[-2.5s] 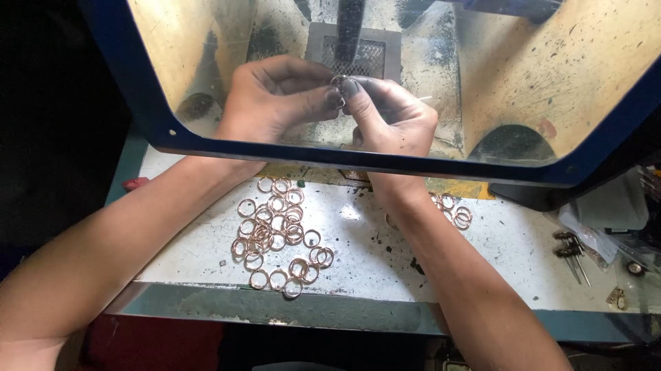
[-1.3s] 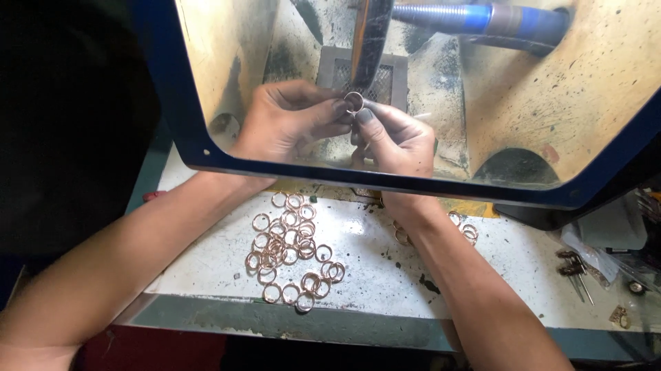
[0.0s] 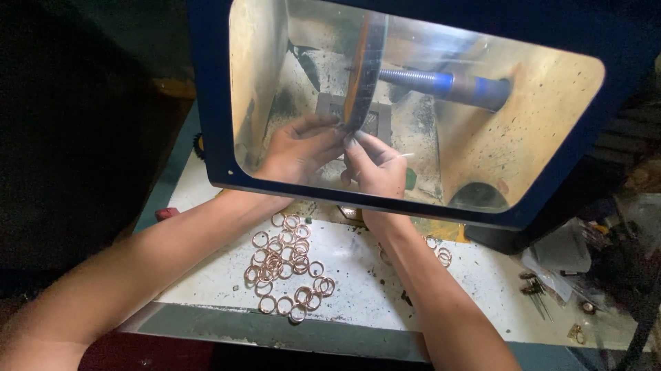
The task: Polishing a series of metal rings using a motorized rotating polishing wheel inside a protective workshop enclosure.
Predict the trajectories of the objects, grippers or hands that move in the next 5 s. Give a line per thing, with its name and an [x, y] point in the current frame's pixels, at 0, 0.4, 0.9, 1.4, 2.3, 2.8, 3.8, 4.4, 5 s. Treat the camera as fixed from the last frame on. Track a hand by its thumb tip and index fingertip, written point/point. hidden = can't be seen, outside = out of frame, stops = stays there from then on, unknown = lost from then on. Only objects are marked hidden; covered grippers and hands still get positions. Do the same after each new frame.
left hand: [347, 132]/[341, 122] [347, 139]/[337, 138] [351, 134]/[346, 124] [350, 135]/[342, 130] [356, 137]/[348, 127] [351, 131]/[341, 127] [348, 137]/[341, 138] [352, 141]/[344, 135] [356, 143]/[345, 132]

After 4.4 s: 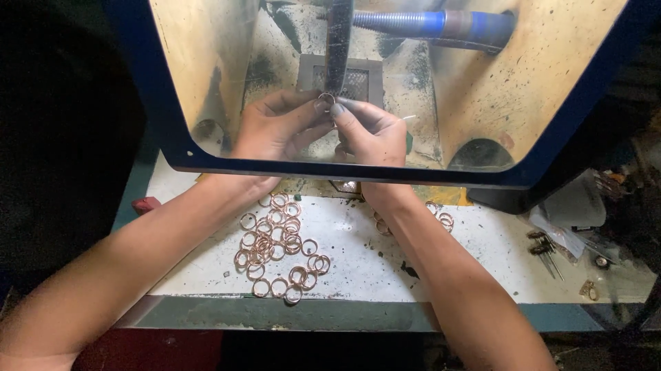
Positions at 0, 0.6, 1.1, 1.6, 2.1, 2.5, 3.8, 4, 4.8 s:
left hand: [329, 105]/[322, 99] [332, 107]/[320, 95] [330, 97]/[301, 86] [326, 95]/[299, 89] [322, 102]/[300, 88] [325, 105]/[301, 96] [325, 95]/[294, 84] [330, 105]/[307, 103] [326, 99]/[294, 92]
right hand: [331, 105]/[331, 98] [325, 106]/[331, 94] [331, 101]/[333, 95] [325, 98]/[332, 92] [330, 109]/[336, 93] [335, 111]/[337, 98] [330, 103]/[335, 89] [343, 106]/[343, 92] [338, 104]/[335, 96]

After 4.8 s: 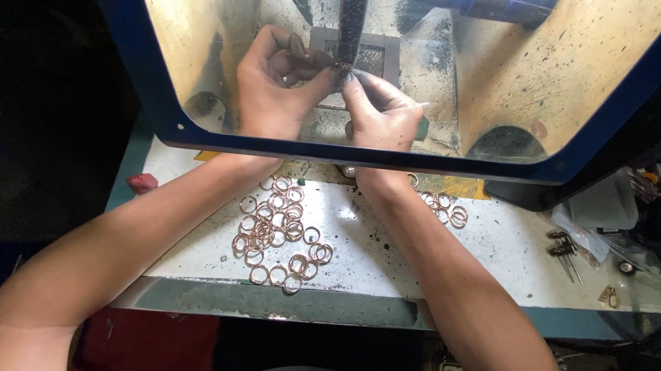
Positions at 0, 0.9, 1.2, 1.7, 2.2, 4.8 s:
right hand: [348, 78]/[345, 69] [340, 74]/[338, 67] [337, 70]/[336, 62] [337, 86]/[342, 79] [339, 72]/[340, 72] [332, 76]/[338, 90]

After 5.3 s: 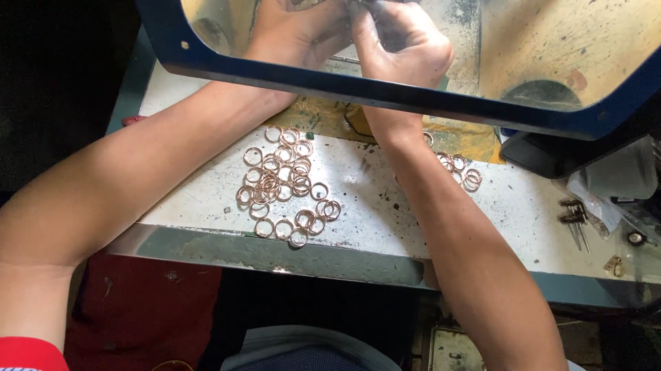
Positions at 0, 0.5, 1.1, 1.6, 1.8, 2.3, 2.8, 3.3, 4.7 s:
rose-gold metal ring: hidden hidden outside outside outside outside [359, 0] [361, 3] [361, 7]
right hand: [356, 1]/outside [355, 2]/outside outside/[358, 10] [356, 8]/outside [358, 6]/outside [358, 1]/outside outside [357, 2]/outside [363, 3]/outside

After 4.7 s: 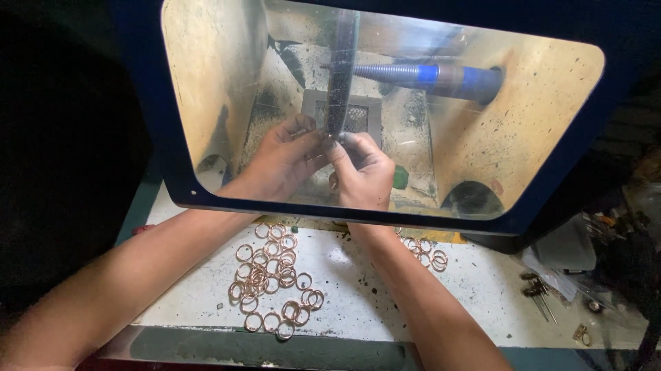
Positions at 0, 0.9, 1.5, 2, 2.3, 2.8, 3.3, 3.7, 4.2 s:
rose-gold metal ring: [329, 138] [329, 138] [331, 137] [332, 138] [330, 137] [325, 148] [326, 150] [334, 139] [316, 139]
left hand: [326, 133]/[320, 126] [325, 134]/[320, 128] [326, 134]/[322, 129] [329, 134]/[324, 129] [324, 132]/[319, 125] [318, 151]/[295, 148] [322, 157]/[312, 136] [329, 136]/[326, 127] [319, 138]/[316, 121]
right hand: [330, 139]/[328, 134] [329, 139]/[330, 136] [329, 137]/[330, 135] [333, 135]/[334, 137] [333, 135]/[335, 136] [333, 148]/[332, 143] [333, 154]/[335, 143] [328, 146]/[329, 134] [316, 146]/[317, 132]

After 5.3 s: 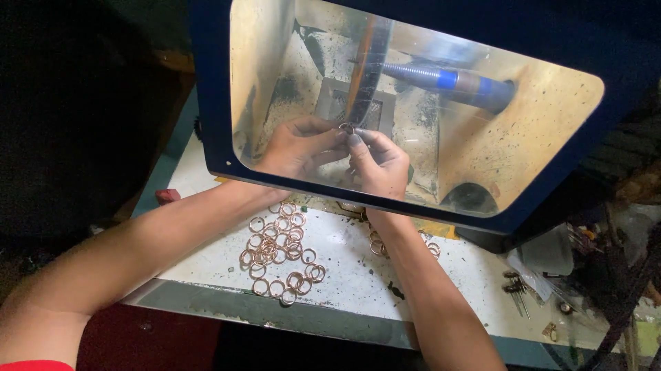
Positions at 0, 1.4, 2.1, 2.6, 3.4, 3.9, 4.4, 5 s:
left hand: [347, 135]/[342, 128] [344, 133]/[342, 125] [351, 125]/[346, 113] [342, 125]/[339, 121] [345, 127]/[338, 127] [347, 129]/[337, 125] [348, 126]/[343, 120] [337, 139]/[336, 130]
right hand: [352, 136]/[348, 131] [334, 142]/[343, 125] [351, 130]/[349, 122] [345, 134]/[344, 124] [355, 132]/[349, 126] [344, 136]/[345, 126] [346, 131]/[346, 126] [385, 197]/[372, 195]

